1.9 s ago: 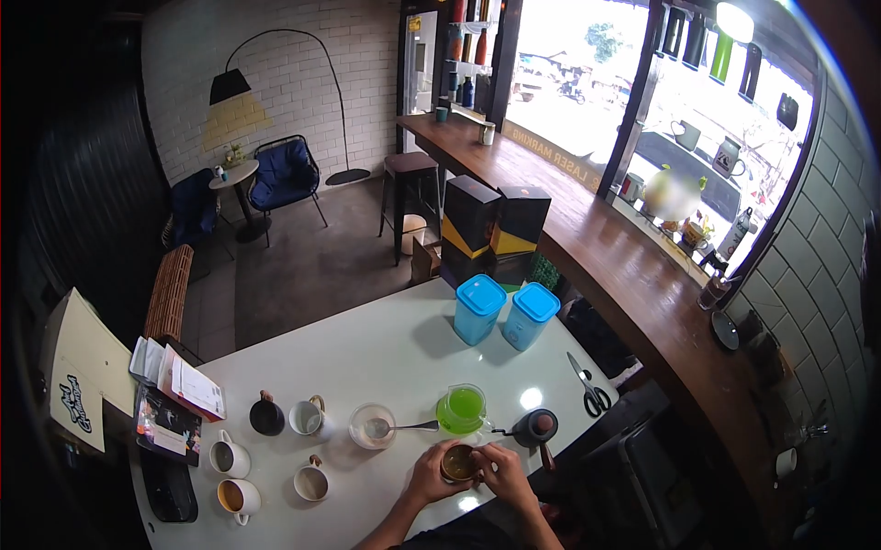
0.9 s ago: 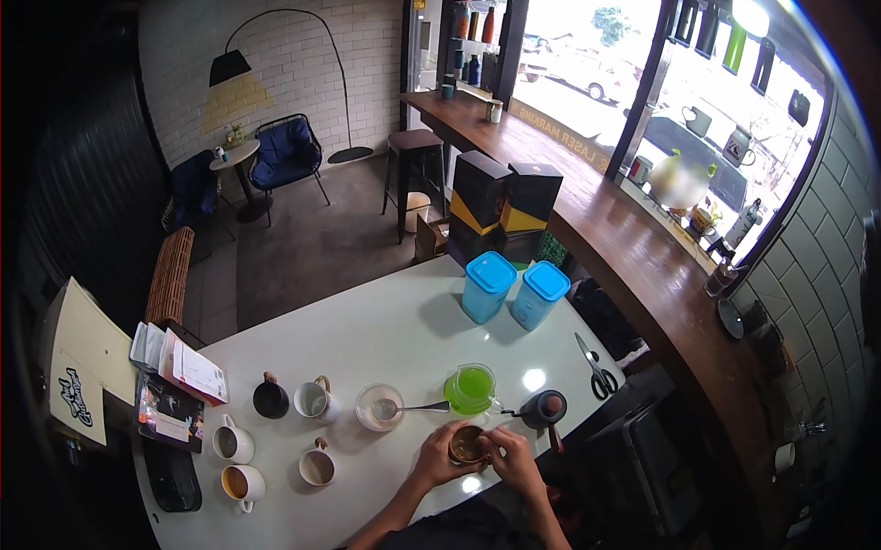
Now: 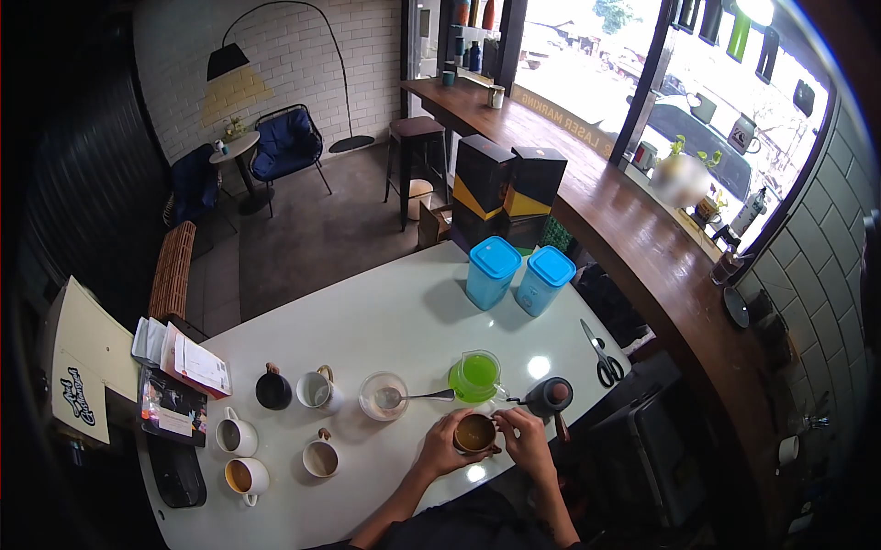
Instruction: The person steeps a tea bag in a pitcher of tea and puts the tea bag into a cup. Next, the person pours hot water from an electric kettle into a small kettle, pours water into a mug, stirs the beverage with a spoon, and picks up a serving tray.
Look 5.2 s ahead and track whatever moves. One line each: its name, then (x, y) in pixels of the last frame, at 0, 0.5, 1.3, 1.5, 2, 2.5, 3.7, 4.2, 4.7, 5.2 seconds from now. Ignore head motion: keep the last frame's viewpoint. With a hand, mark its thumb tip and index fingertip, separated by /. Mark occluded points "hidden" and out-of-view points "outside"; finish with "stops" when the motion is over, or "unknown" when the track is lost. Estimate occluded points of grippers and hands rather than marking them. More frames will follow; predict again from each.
right hand: (498, 418)/(497, 415) (497, 419)/(496, 415) (492, 424)/(492, 422) (498, 417)/(497, 415) (497, 421)/(497, 419) (487, 432)/(486, 427) (487, 426)/(486, 422) (495, 419)/(494, 415) (496, 423)/(497, 418) (511, 413)/(507, 411)

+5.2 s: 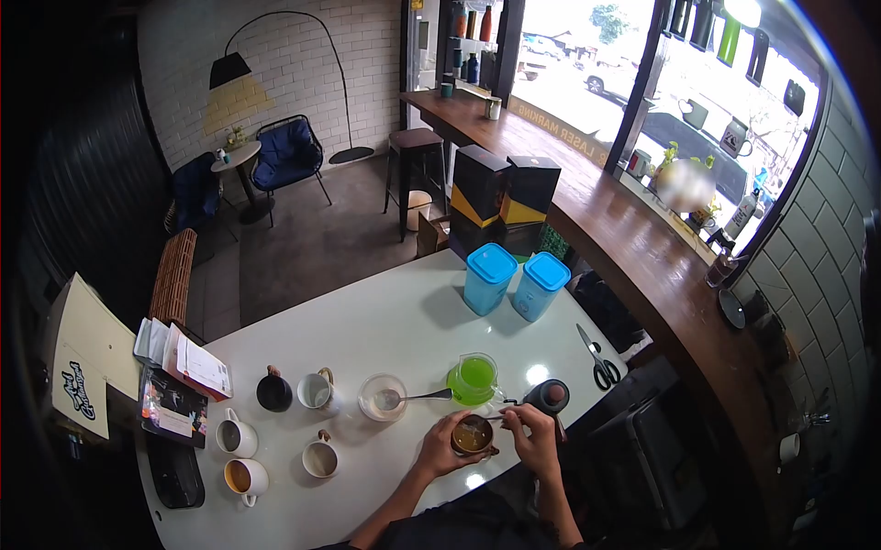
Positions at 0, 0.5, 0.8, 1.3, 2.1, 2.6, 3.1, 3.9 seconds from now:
metal spoon: (496, 418) (503, 383) (488, 386) (489, 383) (489, 386) (492, 396) (486, 431) (511, 504)
right hand: (508, 412)/(504, 411) (530, 388)/(520, 386) (507, 388)/(500, 389) (496, 389)/(493, 387) (503, 389)/(497, 387) (502, 409)/(496, 410) (499, 419)/(493, 420) (511, 486)/(506, 492)

